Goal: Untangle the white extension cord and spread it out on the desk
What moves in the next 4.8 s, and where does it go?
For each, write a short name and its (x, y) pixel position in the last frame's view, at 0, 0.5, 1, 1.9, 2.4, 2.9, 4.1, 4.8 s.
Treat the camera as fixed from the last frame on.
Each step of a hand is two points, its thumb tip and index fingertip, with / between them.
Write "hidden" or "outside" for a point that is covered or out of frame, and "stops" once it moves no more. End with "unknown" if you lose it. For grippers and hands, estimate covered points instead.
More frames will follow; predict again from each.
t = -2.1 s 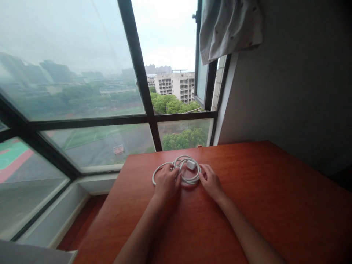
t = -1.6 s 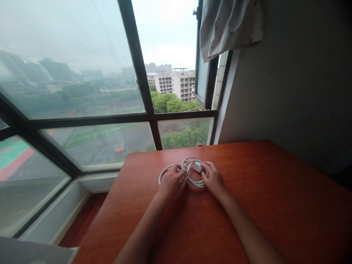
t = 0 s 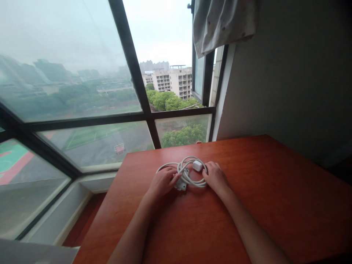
white extension cord: (186, 172) (188, 176) (187, 175) (187, 176) (185, 178) (184, 179) (184, 181) (186, 185)
left hand: (180, 175)/(182, 176) (180, 175)/(181, 180) (173, 166)/(170, 173) (176, 168)/(171, 175) (179, 168)/(175, 176) (172, 164)/(170, 162) (176, 172)/(176, 175) (178, 173)/(177, 177)
right hand: (205, 170)/(204, 170) (207, 170)/(204, 170) (206, 167)/(202, 165) (204, 166)/(201, 165) (197, 170)/(193, 169) (195, 173)/(191, 169) (199, 169)/(198, 161) (195, 176)/(195, 170)

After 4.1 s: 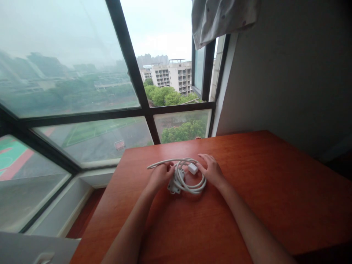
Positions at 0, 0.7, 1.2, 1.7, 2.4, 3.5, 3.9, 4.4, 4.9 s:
white extension cord: (183, 176) (185, 180) (185, 180) (185, 182) (190, 180) (194, 167) (194, 168) (193, 166) (186, 167)
left hand: (175, 167)/(175, 170) (177, 169)/(176, 172) (178, 170)/(177, 174) (178, 170)/(176, 174) (179, 173)/(178, 177) (175, 172)/(173, 169) (173, 182)/(172, 179) (171, 172)/(174, 169) (164, 158)/(164, 153)
right hand: (198, 164)/(197, 156) (194, 171)/(194, 165) (194, 171)/(198, 167) (195, 174)/(198, 170) (199, 167)/(200, 166) (210, 156)/(213, 157) (211, 155)/(214, 155) (209, 158)/(210, 156) (199, 163)/(194, 166)

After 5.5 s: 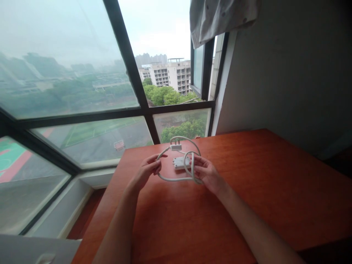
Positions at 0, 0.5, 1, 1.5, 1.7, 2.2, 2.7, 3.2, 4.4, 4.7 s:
white extension cord: (184, 161) (183, 165) (181, 162) (192, 162) (194, 161) (195, 164) stops
left hand: (162, 161)/(167, 156) (179, 174)/(183, 172) (186, 176)/(192, 166) (179, 168)/(180, 167) (187, 177)/(191, 172) (181, 182)/(184, 183) (182, 174)/(185, 177) (182, 177)/(184, 181) (182, 183)/(186, 186) (176, 179)/(187, 178)
right hand: (194, 168)/(191, 157) (188, 171)/(186, 164) (190, 172)/(186, 168) (223, 148)/(222, 147) (230, 148)/(228, 148) (239, 154)/(236, 152) (225, 151)/(220, 145) (224, 151)/(221, 144) (213, 155)/(209, 153) (198, 166)/(195, 164)

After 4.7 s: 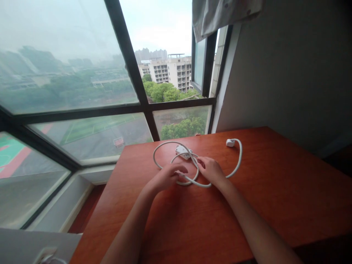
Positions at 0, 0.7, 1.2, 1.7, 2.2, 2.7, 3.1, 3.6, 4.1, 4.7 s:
white extension cord: (194, 161) (194, 170) (197, 184) (194, 174) (192, 172) (193, 173) (195, 172) (193, 166) (194, 163) (196, 164)
left hand: (176, 176)/(187, 175) (183, 164)/(189, 156) (186, 165)/(182, 164) (178, 169)/(183, 156) (177, 164)/(178, 164) (184, 164)/(186, 164) (199, 198)/(199, 195) (187, 166)/(185, 157) (194, 171)/(195, 166) (196, 170)/(193, 171)
right hand: (198, 164)/(195, 161) (196, 167)/(192, 164) (190, 169)/(187, 169) (203, 159)/(198, 158) (204, 159)/(197, 153) (204, 158)/(200, 159) (206, 156)/(200, 160) (204, 158)/(201, 160) (213, 149)/(210, 156) (215, 148)/(209, 150)

